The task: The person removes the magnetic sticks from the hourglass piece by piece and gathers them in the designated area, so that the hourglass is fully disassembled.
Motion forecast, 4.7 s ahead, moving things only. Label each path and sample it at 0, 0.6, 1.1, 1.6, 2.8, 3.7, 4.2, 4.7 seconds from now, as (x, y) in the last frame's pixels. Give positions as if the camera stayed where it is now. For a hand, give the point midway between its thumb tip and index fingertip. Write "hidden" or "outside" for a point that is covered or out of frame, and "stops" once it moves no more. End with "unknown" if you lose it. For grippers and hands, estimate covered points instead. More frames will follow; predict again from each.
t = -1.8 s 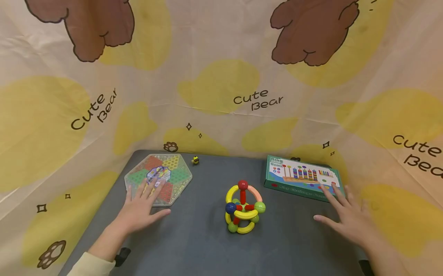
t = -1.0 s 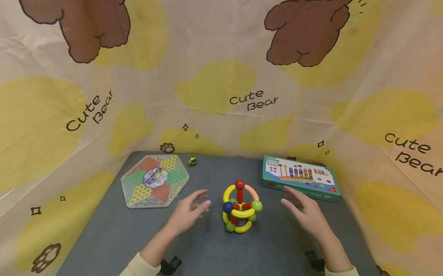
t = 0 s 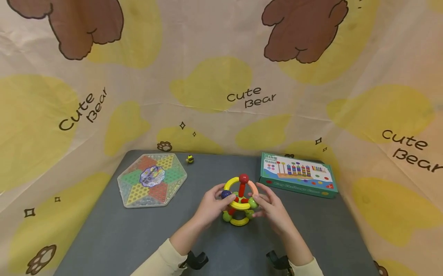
yellow curved magnetic stick: (240, 205) (239, 205) (236, 206) (232, 203) (227, 196) (228, 197) (228, 197) (222, 188)
dark blue magnetic ball: (226, 195) (226, 191) (226, 191) (228, 185) (232, 180) stops
yellow curved magnetic stick: (231, 182) (234, 180) (234, 179) (239, 178) (245, 178) stops
red magnetic ball: (244, 179) (247, 178) (248, 178) (252, 180) (258, 185) hidden hidden hidden
pink curved magnetic stick: (253, 187) (255, 189) (256, 189) (257, 191) (258, 203) stops
right hand: (251, 190) (251, 191) (251, 190) (252, 190) (252, 184) (229, 183) stops

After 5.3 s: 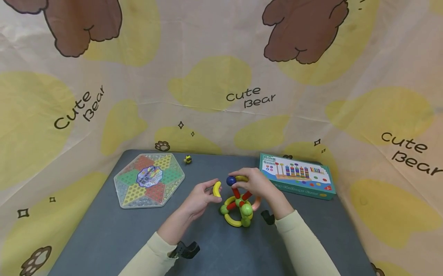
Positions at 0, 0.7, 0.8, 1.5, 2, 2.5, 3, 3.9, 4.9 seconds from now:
yellow curved magnetic stick: (216, 189) (208, 188) (205, 188) (193, 193) stops
dark blue magnetic ball: (231, 181) (231, 181) (231, 180) (231, 180) (232, 180) (232, 181) (231, 181) (229, 179) (221, 180)
left hand: (218, 189) (211, 187) (207, 188) (193, 194) (190, 195) (213, 180) (232, 183) (228, 179) (221, 181)
right hand: (228, 182) (229, 182) (229, 182) (229, 182) (229, 183) (234, 182) (234, 182) (234, 179) (242, 179)

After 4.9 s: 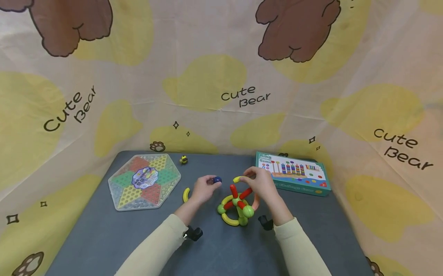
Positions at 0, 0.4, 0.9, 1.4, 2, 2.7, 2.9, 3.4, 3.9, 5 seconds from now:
left hand: (217, 181) (213, 181) (212, 178) (210, 175) (238, 200) stops

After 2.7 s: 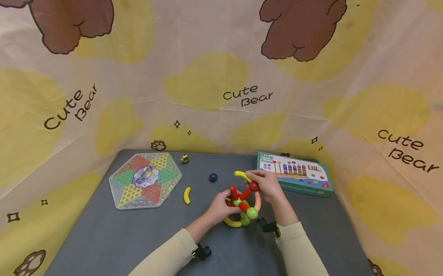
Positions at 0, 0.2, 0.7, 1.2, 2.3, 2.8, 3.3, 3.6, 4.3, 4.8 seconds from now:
yellow curved magnetic stick: (242, 175) (240, 179) (240, 181) (240, 183) (236, 182) (233, 182) (235, 181) (235, 181) (235, 180) (229, 174)
red magnetic ball: (253, 186) (254, 186) (253, 186) (253, 186) (247, 180) stops
left hand: (241, 202) (241, 203) (240, 202) (241, 203) (240, 200) (228, 202) (234, 181) (236, 183) (236, 182) (231, 171)

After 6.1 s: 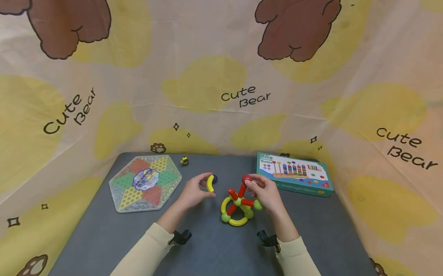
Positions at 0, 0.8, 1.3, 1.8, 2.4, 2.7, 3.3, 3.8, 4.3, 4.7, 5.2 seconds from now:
yellow curved magnetic stick: (210, 183) (193, 194) stops
red magnetic ball: (246, 179) (247, 179) (247, 179) (247, 179) (247, 179) (247, 179) (246, 180) (244, 179) (243, 179) (240, 174) (229, 170)
left hand: (211, 184) (194, 195) (192, 199) (192, 199) (209, 187) (228, 190) (235, 200) (242, 178) (243, 179) (239, 174) (228, 171)

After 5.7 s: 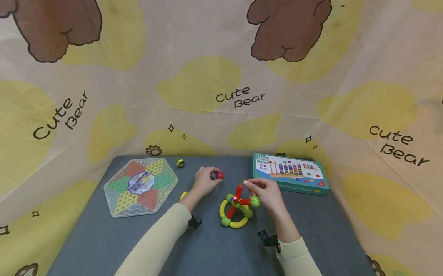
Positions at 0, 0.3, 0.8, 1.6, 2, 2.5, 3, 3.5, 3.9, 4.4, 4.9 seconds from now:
pink curved magnetic stick: (248, 184) (248, 184) (248, 184) (249, 186) (249, 186) (248, 186) (241, 186) (241, 184) (231, 171) (223, 182) (200, 188)
left hand: (218, 176) (216, 178) (215, 179) (235, 175) (243, 182) (239, 182) (243, 187) (243, 186) (234, 173) (224, 181) (200, 188)
right hand: (244, 183) (244, 183) (244, 183) (247, 181) (249, 181) (251, 193) (249, 189) stops

